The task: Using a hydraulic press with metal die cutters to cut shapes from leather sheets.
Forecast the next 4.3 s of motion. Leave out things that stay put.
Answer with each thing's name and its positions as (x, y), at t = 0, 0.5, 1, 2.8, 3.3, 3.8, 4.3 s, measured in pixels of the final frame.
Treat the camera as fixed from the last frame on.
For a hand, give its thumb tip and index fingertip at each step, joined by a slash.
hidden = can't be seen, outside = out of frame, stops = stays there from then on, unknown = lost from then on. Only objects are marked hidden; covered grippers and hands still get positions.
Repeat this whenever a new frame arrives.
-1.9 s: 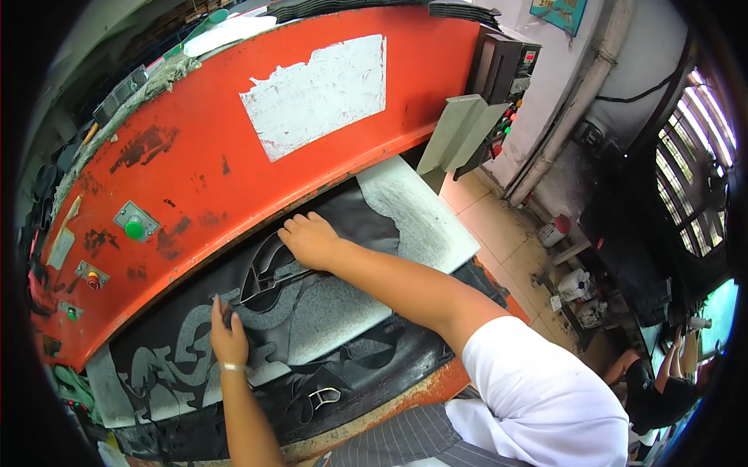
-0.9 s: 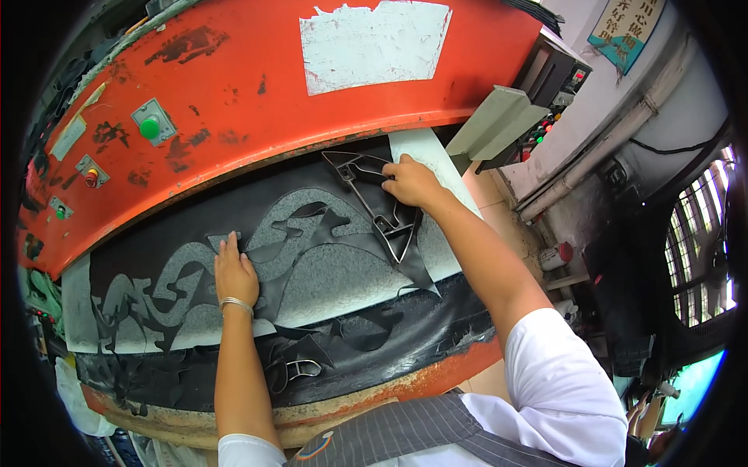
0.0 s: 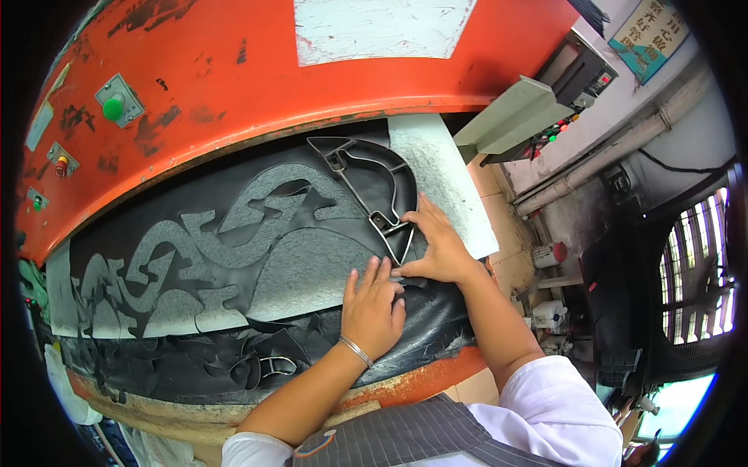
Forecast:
large curved metal die cutter: (372, 193) (374, 192) (372, 174) hidden hidden (367, 137) (347, 140)
sliding press table with white cutting board and wooden handle: (269, 321) (269, 321) (269, 321) (269, 321) (244, 258) (246, 251) (238, 297)
left hand: (399, 303)/(397, 290) (407, 308)/(405, 298) (384, 308)/(381, 292) (70, 278)/(63, 267) (233, 373)/(228, 370) (214, 356)/(200, 365) (320, 343)/(309, 349)
right hand: (399, 274)/(405, 217) (404, 276)/(414, 223) (382, 266)/(391, 209) (147, 250)/(158, 237) (297, 376)/(288, 355) (293, 274)/(311, 230) (343, 189)/(360, 155)

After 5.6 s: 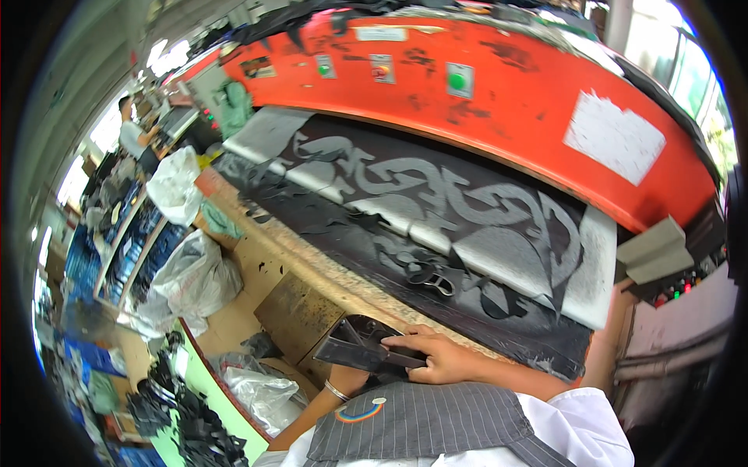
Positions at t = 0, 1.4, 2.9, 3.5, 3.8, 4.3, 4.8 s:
large curved metal die cutter: (368, 347) (328, 222) stops
small metal die cutter: (432, 281) (441, 266) (557, 223) (562, 228) (564, 229) (567, 232) (445, 185)
sliding press table with white cutting board and wooden handle: (403, 233) (403, 233) (403, 233) (403, 233) (389, 229) (383, 233) (412, 252)
left hand: (379, 355)/(379, 349) (245, 271)/(248, 273) (324, 158)/(325, 164) (311, 117)/(317, 112) (322, 255)/(324, 248) (329, 269)/(326, 263) (295, 181)/(295, 181)
right hand: (411, 372)/(387, 341) (425, 282)/(438, 274) (550, 228)/(571, 233) (444, 116)/(457, 120) (496, 193)/(504, 198) (565, 225)/(581, 237) (633, 269)/(644, 267)

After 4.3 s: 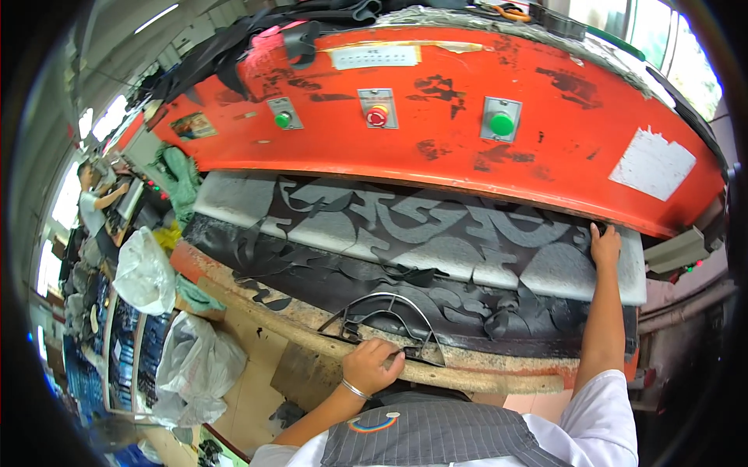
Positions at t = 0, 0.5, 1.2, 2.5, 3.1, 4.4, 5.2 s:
small metal die cutter: (597, 230) (469, 219) (268, 207) hidden hidden hidden hidden
sliding press table with white cutting board and wooden handle: (403, 269) (433, 276) (433, 276) (433, 276) (414, 253) (412, 280) (412, 280)
left hand: (400, 355)/(395, 351) (313, 261)/(312, 261) (284, 222)/(273, 199) (295, 183)/(295, 192) (284, 300)/(281, 297) (272, 203)/(272, 201) (299, 166)/(280, 169)
right hand: (595, 224)/(608, 230) (654, 245)/(661, 240) (304, 208)/(285, 211) (571, 157)/(611, 168) (257, 197)/(266, 194) (541, 300)/(560, 305) (577, 207)/(594, 211)

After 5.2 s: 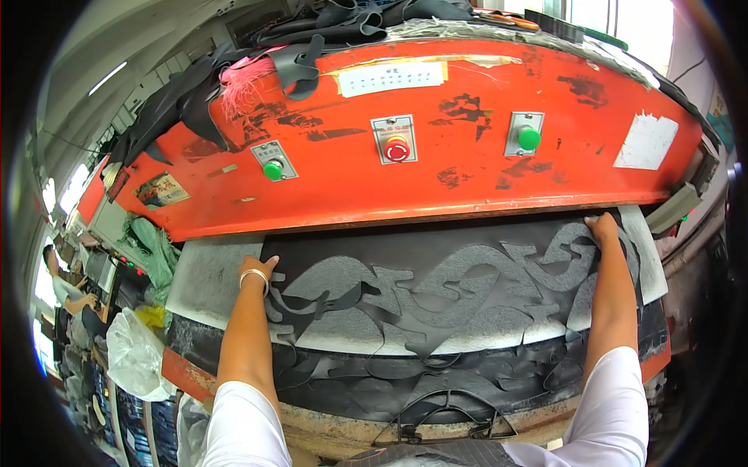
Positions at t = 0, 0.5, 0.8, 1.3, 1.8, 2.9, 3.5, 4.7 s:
large curved metal die cutter: (446, 420) (446, 420) (446, 420) (446, 420) (446, 420) (447, 416) (322, 294) (299, 282)
left hand: (276, 256)/(254, 263) (261, 251)/(257, 261) (254, 266)/(251, 277) (242, 293)/(236, 304) (318, 348)/(303, 325) (286, 397)/(286, 380) (250, 302)/(250, 290) (259, 278)/(251, 253)
right hand: (585, 221)/(600, 218) (576, 220)/(589, 219) (579, 240)/(589, 243) (589, 281)/(599, 278) (625, 327)/(638, 317) (403, 431)/(400, 425) (358, 281)/(359, 270) (317, 312)/(335, 284)

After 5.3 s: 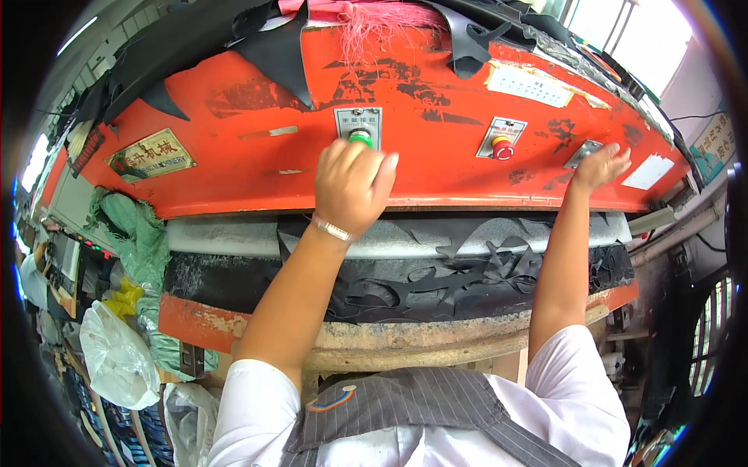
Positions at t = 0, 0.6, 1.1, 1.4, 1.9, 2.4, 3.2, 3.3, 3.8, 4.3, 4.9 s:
large curved metal die cutter: hidden hidden (322, 241) (326, 238) (383, 195) (380, 201) (372, 206) (389, 215) hidden hidden (374, 190)
sliding press table with white cutting board and wooden handle: (427, 263) (402, 257) (391, 283) (414, 284) (414, 284) (414, 284) (414, 284) (414, 284) (414, 284) (410, 246) (427, 266)
left hand: (388, 157)/(381, 164) (394, 337)/(386, 342) (366, 379)/(359, 383) (315, 293)/(307, 270) (325, 231)/(314, 207) (318, 219)/(316, 215) (310, 223)/(305, 213) (320, 216)/(315, 210) (375, 275)/(360, 283) (364, 334)/(358, 333) (340, 180)/(334, 178)
right hand: (609, 139)/(622, 145) (442, 218)/(439, 212) (290, 246)/(287, 241) (295, 252)/(294, 248) (407, 182)/(410, 179) (417, 237)/(427, 193) (416, 228)/(427, 198) (488, 201)/(507, 182) (499, 222)/(521, 198) (388, 349)/(383, 332) (360, 328)/(352, 313)

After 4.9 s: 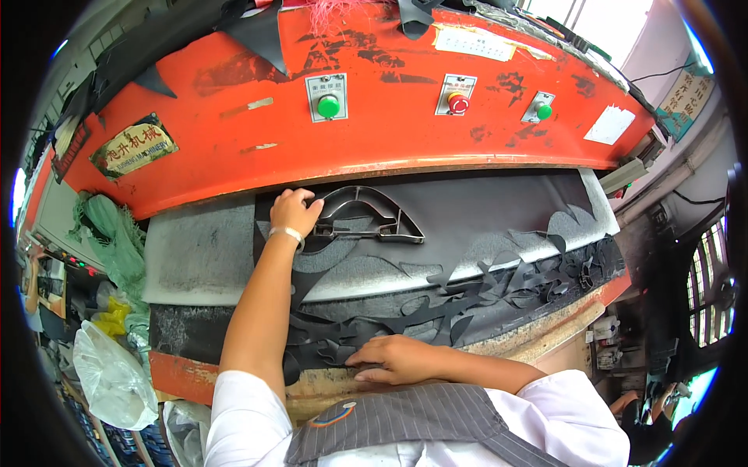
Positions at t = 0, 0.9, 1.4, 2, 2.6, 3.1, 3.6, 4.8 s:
large curved metal die cutter: (360, 216) (394, 250) (465, 209) (465, 218) (472, 219) (490, 259) hidden (503, 190)
sliding press table with white cutting board and wooden handle: (403, 292) (403, 292) (403, 292) (403, 292) (403, 292) (403, 292) (438, 278) (456, 283)
left hand: (320, 206)/(312, 203) (366, 331)/(343, 320) (427, 250)/(409, 230) (428, 253)/(415, 238) (428, 252)/(412, 234) (376, 203)/(365, 225) (475, 372)/(465, 373) (434, 269)/(425, 248)
right hand: (366, 380)/(353, 363) (343, 344)/(361, 267) (460, 251)/(453, 220) (476, 246)/(483, 229) (484, 245)/(495, 216) (596, 151)/(616, 144) (494, 379)/(486, 359) (495, 151)/(493, 147)

